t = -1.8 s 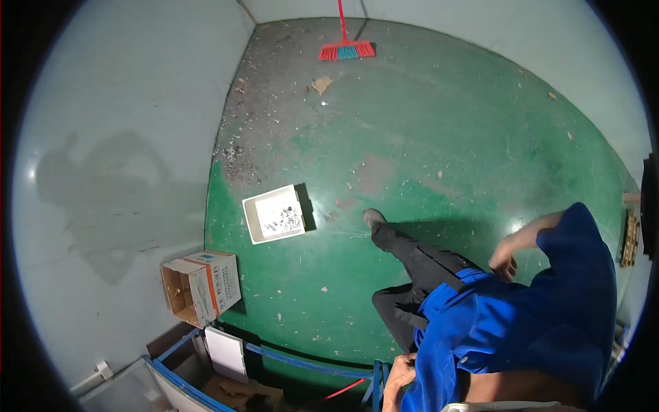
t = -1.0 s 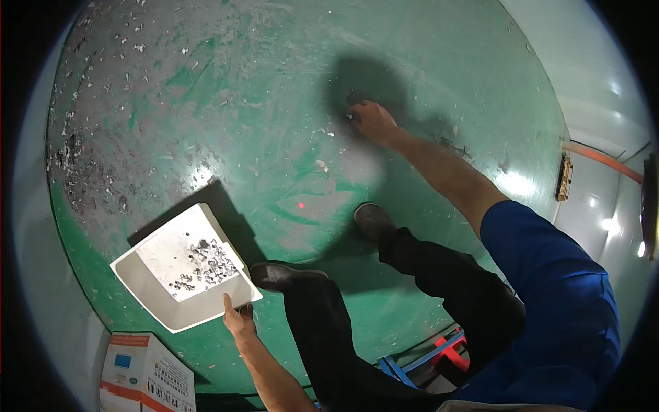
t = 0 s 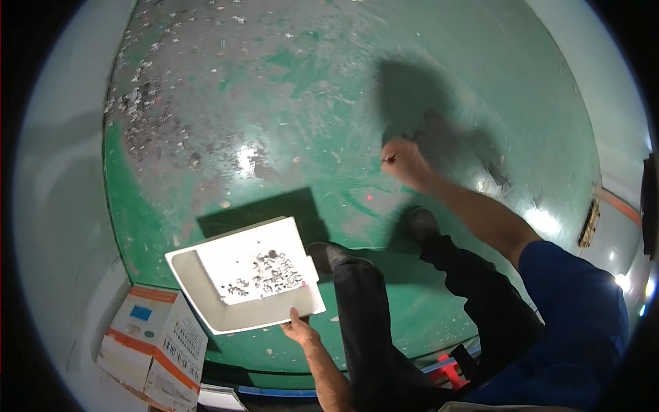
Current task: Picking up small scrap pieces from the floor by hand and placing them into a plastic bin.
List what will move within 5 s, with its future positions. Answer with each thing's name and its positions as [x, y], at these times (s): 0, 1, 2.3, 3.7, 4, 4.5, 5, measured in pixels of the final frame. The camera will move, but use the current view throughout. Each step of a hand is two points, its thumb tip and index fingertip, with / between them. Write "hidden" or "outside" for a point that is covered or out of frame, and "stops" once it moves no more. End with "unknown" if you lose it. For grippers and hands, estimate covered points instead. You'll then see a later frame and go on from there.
white plastic bin: [245, 276] [198, 237] [167, 205] [197, 196] stops
left hand: [292, 309]/[281, 307] [232, 275]/[228, 275] [184, 140]/[181, 141] [181, 248]/[172, 253] stops
right hand: [386, 165]/[386, 159] [307, 21]/[304, 21] [262, 20]/[261, 22] [243, 57]/[245, 54] [244, 55]/[245, 53] [201, 62]/[191, 62] [215, 50]/[215, 47]

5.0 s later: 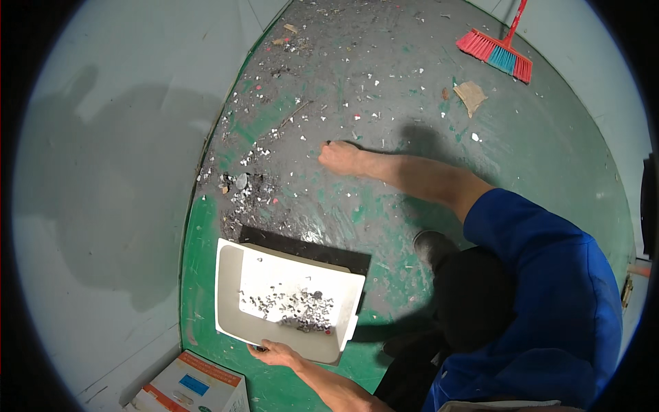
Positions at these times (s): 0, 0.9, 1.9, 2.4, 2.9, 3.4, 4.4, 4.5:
right hand: [331, 163]/[330, 158] [313, 201]/[309, 198] [360, 124]/[353, 119] [366, 121]/[365, 118] [359, 120]/[358, 120] [346, 134]/[344, 130] [386, 147]/[380, 143] [382, 153]/[379, 149]

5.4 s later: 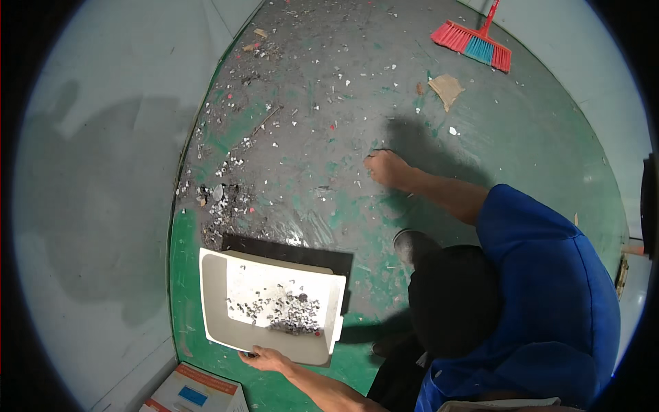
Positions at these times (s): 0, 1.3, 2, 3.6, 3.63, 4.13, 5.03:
small round metal disc: [218, 192] [218, 192] [218, 192] [218, 192] [218, 192] [218, 192] [227, 164]
left hand: [249, 347]/[239, 350] [382, 254]/[381, 255] [324, 294]/[320, 310] outside outside [232, 314]/[219, 309] [215, 192]/[212, 190]
right hand: [372, 170]/[371, 168] [310, 295]/[299, 294] [442, 106]/[444, 95] [326, 251]/[318, 249] [321, 251]/[312, 249] [237, 180]/[227, 181] [233, 164]/[233, 165]

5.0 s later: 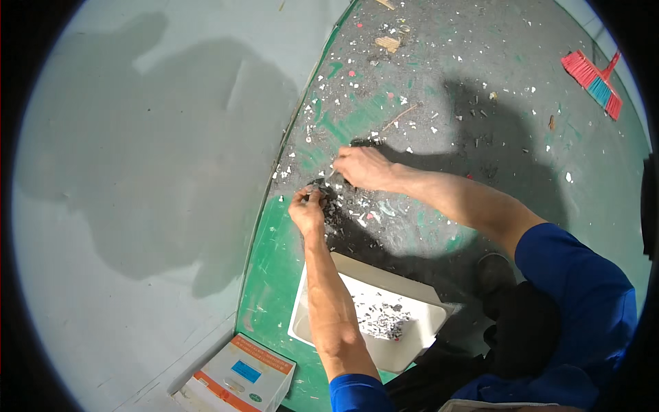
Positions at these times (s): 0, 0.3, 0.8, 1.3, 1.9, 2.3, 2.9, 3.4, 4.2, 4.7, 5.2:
small round metal disc: [344, 177] [352, 164] [359, 171] [364, 205] [294, 264] hidden hidden hidden hidden hidden hidden
left hand: [314, 190]/[309, 187] [312, 195]/[310, 195] [346, 186]/[350, 191] [349, 195]/[352, 194] [295, 251]/[288, 244] outside outside outside [323, 327]/[301, 319] [349, 210]/[340, 200] [353, 217]/[356, 205]
right hand: [345, 169]/[343, 168] [359, 164]/[359, 163] [368, 170]/[370, 170] [374, 198]/[371, 193] [383, 224]/[373, 217] [394, 247]/[384, 242] [377, 227]/[369, 221] [375, 267]/[376, 245] [328, 206]/[323, 206] [352, 195]/[348, 191] [378, 217]/[358, 219]

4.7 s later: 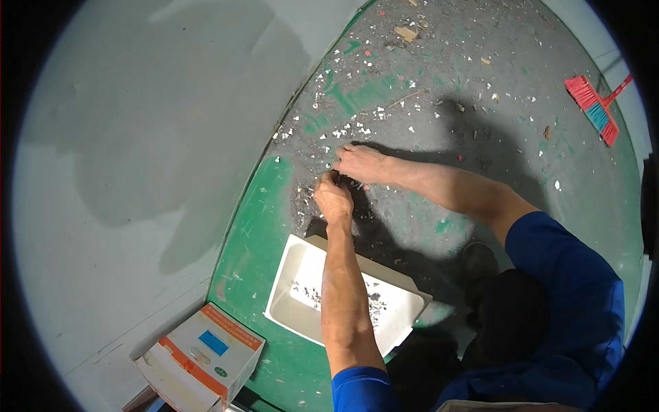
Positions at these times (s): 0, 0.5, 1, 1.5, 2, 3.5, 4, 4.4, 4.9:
left hand: [342, 183]/[333, 173] [346, 188]/[350, 177] [321, 303]/[308, 305] [368, 193]/[354, 185] [381, 193]/[368, 186] [376, 201]/[369, 200] [384, 196]/[379, 194] [385, 200]/[380, 196] [391, 199]/[385, 198]
right hand: [347, 169]/[343, 164] [372, 190]/[352, 189] [349, 184]/[322, 181] [376, 175]/[369, 174] [378, 180]/[372, 175] [389, 188]/[383, 185] [392, 189]/[386, 183] [395, 188]/[388, 182] [399, 187]/[395, 185]

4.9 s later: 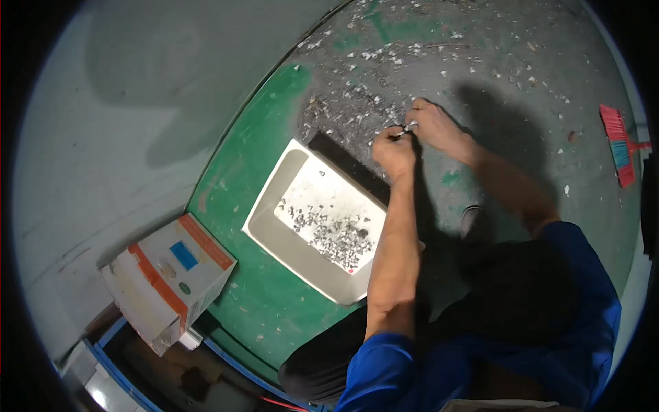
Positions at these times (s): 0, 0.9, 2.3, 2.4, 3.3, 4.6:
small shiny metal scrap: [408, 129] [387, 168] hidden hidden hidden hidden
left hand: [403, 135]/[396, 132] [393, 165]/[388, 160] [360, 229]/[356, 229] [345, 232]/[341, 231] [128, 316]/[131, 322] outside
right hand: [414, 125]/[411, 122] [405, 170]/[397, 160] [420, 160]/[411, 148] [419, 160]/[413, 148] [424, 199]/[421, 190] [411, 105]/[408, 101]

